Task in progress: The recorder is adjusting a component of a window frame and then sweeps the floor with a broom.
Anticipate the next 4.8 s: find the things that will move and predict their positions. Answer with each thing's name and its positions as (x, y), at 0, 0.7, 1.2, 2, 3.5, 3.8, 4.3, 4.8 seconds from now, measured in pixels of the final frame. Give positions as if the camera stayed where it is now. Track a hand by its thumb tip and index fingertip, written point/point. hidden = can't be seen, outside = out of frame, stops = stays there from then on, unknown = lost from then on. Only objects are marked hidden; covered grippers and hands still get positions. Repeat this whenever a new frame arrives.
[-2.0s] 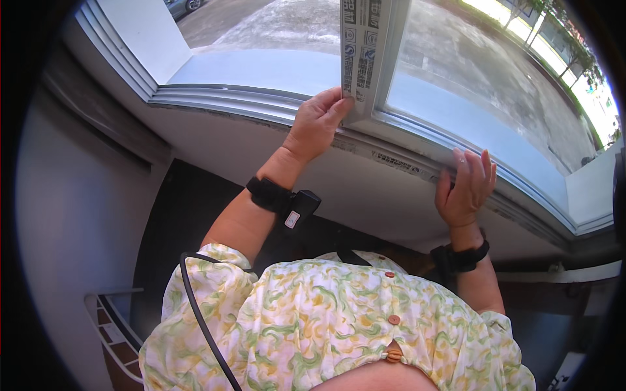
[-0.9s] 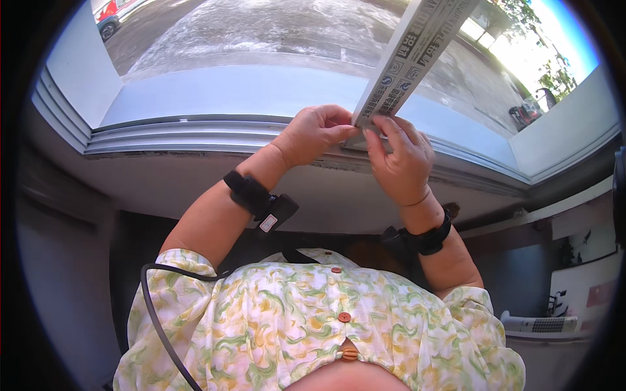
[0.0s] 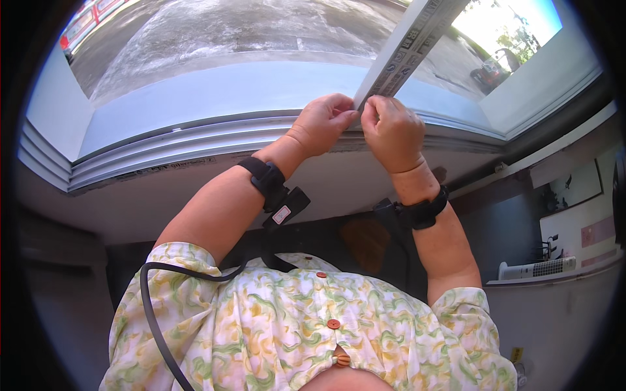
left hand: (353, 111)/(352, 106) (369, 118)/(365, 112) stops
right hand: (369, 102)/(373, 105) (382, 109)/(389, 108) (382, 109)/(386, 111) (382, 111)/(391, 103) stops

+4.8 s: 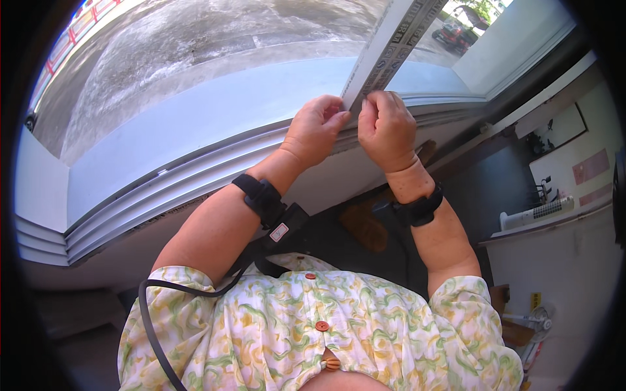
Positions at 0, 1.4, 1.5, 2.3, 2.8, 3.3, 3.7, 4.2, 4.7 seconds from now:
small scrap of protective film: hidden hidden hidden hidden hidden hidden (381, 141) (377, 182) (383, 190)
left hand: (347, 112)/(342, 105) (346, 115)/(344, 108) (346, 115)/(342, 109) (345, 113)/(343, 106) (343, 113)/(341, 106) (347, 112)/(345, 105) (341, 115)/(340, 106) (380, 181)/(376, 183) (385, 187)/(386, 182)
right hand: (366, 99)/(370, 96) (365, 114)/(374, 107) (362, 108)/(371, 101) (370, 101)/(372, 101) (367, 100)/(369, 98) (389, 99)/(396, 105) (387, 141)/(387, 138) (374, 179)/(391, 161) (377, 204)/(387, 190)

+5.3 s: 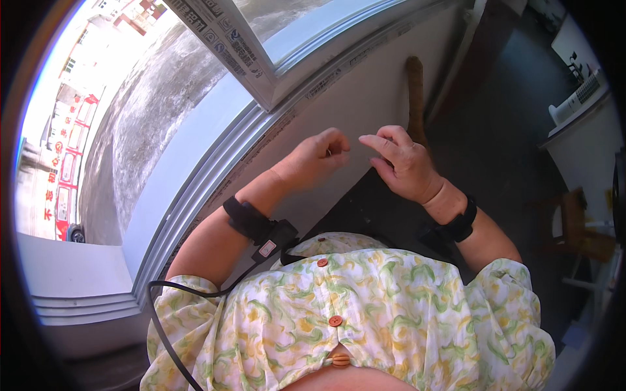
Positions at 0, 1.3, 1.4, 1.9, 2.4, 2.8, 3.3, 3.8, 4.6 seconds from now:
left hand: (348, 154)/(344, 157) (301, 128)/(293, 141) (305, 138)/(297, 148) (268, 91)/(245, 77) (278, 94)/(267, 80) (279, 93)/(266, 79) (279, 92)/(267, 80) (279, 92)/(263, 77) (280, 91)/(265, 75)
right hand: (378, 157)/(366, 137) (290, 89)/(293, 84) (296, 96)/(296, 93) (278, 76)/(278, 64) (273, 72)/(280, 69) (283, 70)/(284, 64) stops

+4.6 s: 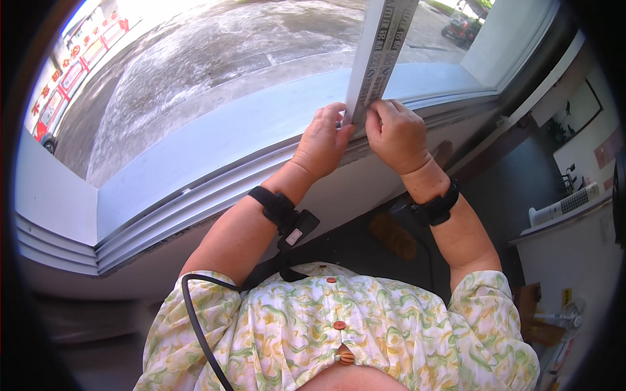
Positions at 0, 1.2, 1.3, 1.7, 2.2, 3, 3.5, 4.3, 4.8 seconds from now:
small scrap of protective film: hidden (375, 153) (378, 164) (386, 194) hidden hidden hidden hidden hidden
left hand: (350, 125)/(344, 104) (347, 130)/(346, 112) (370, 157)/(375, 152) (387, 182)/(385, 191) (367, 206)/(359, 205) (343, 139)/(338, 117) (339, 129)/(340, 108) (348, 127)/(347, 106) (348, 127)/(346, 105)
right hand: (371, 109)/(374, 107) (380, 153)/(394, 128) (382, 164)/(399, 135) (388, 193)/(411, 159) (398, 178)/(412, 157) (361, 109)/(367, 104) (368, 110)/(371, 103) (372, 113)/(372, 110) (373, 111)/(375, 111)

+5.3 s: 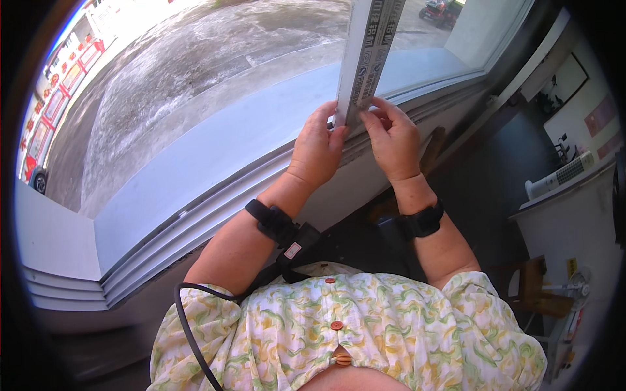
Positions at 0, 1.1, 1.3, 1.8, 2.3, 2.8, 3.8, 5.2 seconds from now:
left hand: (343, 127)/(338, 103) (339, 128)/(333, 103) (339, 129)/(334, 104) (337, 125)/(333, 112) (337, 125)/(332, 114) (333, 125)/(329, 114) (337, 126)/(333, 115) (338, 127)/(334, 116)
right hand: (368, 108)/(371, 104) (361, 111)/(362, 107) (360, 110)/(359, 107) (361, 109)/(362, 110) (358, 110)/(358, 109) (365, 113)/(366, 109) (355, 102)/(354, 108) (364, 109)/(362, 109)

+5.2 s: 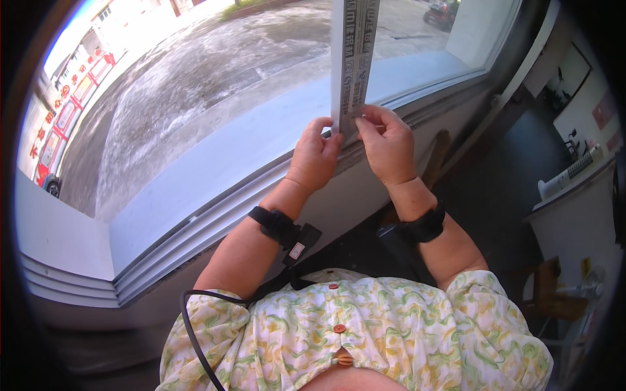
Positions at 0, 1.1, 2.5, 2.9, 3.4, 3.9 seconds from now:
small scrap of protective film: hidden (371, 128) (364, 177) (362, 166) hidden hidden
left hand: (339, 135)/(335, 124) (338, 134)/(329, 118) (358, 181)/(359, 174) (361, 174)/(360, 171) (348, 230)/(342, 222) (311, 130)/(314, 131)
right hand: (361, 115)/(359, 115) (378, 126)/(376, 117) (378, 179)/(364, 173) (386, 173)/(367, 164) (415, 106)/(409, 98) (412, 112)/(411, 109)

